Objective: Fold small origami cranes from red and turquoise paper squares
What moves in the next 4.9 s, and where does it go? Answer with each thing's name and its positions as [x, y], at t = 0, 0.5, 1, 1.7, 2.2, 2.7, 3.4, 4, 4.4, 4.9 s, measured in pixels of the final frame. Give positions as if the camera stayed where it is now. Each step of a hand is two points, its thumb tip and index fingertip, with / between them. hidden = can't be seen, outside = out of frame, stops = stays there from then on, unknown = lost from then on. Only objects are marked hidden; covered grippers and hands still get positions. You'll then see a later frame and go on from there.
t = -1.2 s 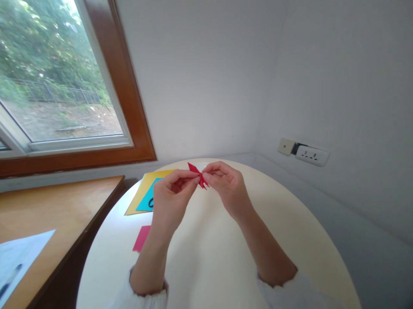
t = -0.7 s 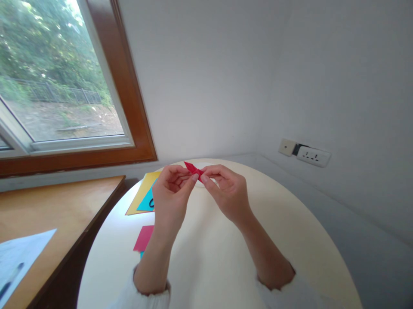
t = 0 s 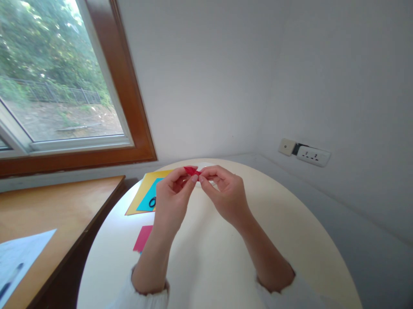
partly folded red paper crane: [193, 172] [191, 174] [190, 175] [191, 176] [189, 172] [186, 174] [187, 175] [196, 201] [202, 223] [205, 229]
left hand: [199, 174]/[198, 170] [197, 174]/[196, 174] [195, 172]/[192, 173] [193, 171]/[190, 169] [194, 169]/[190, 169] [192, 169]/[192, 175] [192, 168]/[194, 177] [203, 197]/[202, 204] [206, 221]/[201, 233] [208, 226]/[210, 236]
right hand: [200, 177]/[199, 179] [197, 178]/[198, 181] [197, 175]/[197, 177] [198, 173]/[199, 167] [195, 177]/[199, 169] [203, 169]/[205, 168] [198, 175]/[198, 188] [210, 193]/[206, 189] [210, 224]/[205, 216] [207, 229]/[203, 224]

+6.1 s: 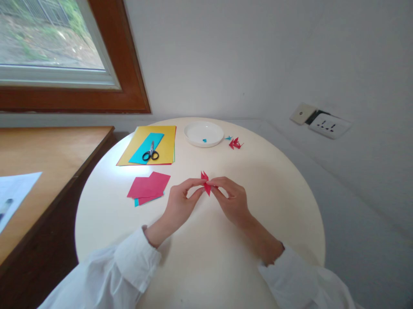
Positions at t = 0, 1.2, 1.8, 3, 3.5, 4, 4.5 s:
left hand: [203, 188]/[207, 182] [202, 185]/[201, 182] [205, 190]/[199, 190] [210, 192]/[212, 200] [209, 192]/[212, 200] [209, 194]/[210, 203] [210, 191]/[207, 202]
right hand: [211, 186]/[205, 185] [205, 188]/[206, 189] [205, 186]/[206, 187] [207, 182]/[207, 191] stops

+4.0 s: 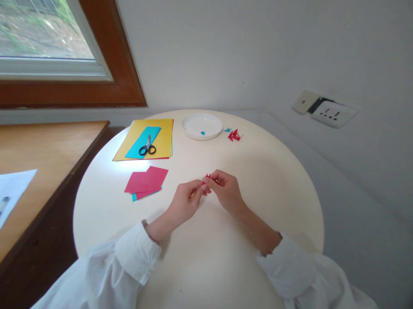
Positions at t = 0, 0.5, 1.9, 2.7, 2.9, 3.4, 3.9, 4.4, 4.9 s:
partly folded red paper crane: [205, 183] [205, 180] [204, 176] [203, 177] [203, 177] [205, 177] [201, 176] [201, 174] [199, 173]
left hand: [207, 186]/[208, 196] [208, 184]/[206, 195] [207, 179]/[209, 186] [202, 184]/[204, 189] [201, 184]/[203, 188] [202, 185]/[205, 188] [201, 181]/[204, 184] [199, 180]/[203, 182] [200, 179]/[204, 180]
right hand: [202, 178]/[209, 185] [204, 177]/[207, 186] [207, 179]/[206, 167] [206, 178]/[205, 175] [207, 178]/[209, 178] [201, 181]/[206, 180] [204, 180]/[202, 179] [206, 180]/[201, 178] [207, 177]/[199, 175]

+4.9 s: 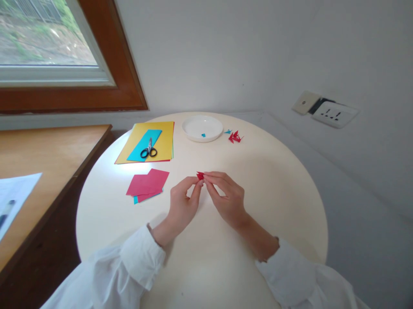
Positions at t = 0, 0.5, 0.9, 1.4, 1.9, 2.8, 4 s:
right hand: [208, 180]/[201, 179] [207, 180]/[202, 181] [208, 178]/[206, 178] [206, 178]/[207, 176] [204, 181]/[204, 179] [202, 183]/[203, 184] [202, 184]/[203, 191]

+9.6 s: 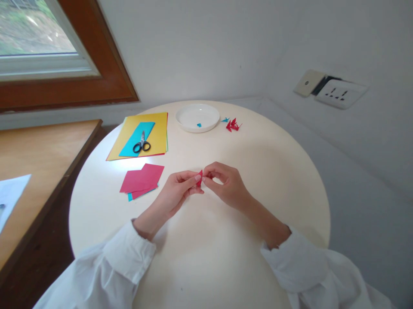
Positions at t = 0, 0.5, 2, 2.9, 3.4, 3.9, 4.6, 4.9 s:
left hand: [205, 179]/[205, 182] [204, 178]/[204, 182] [200, 175]/[199, 174] stops

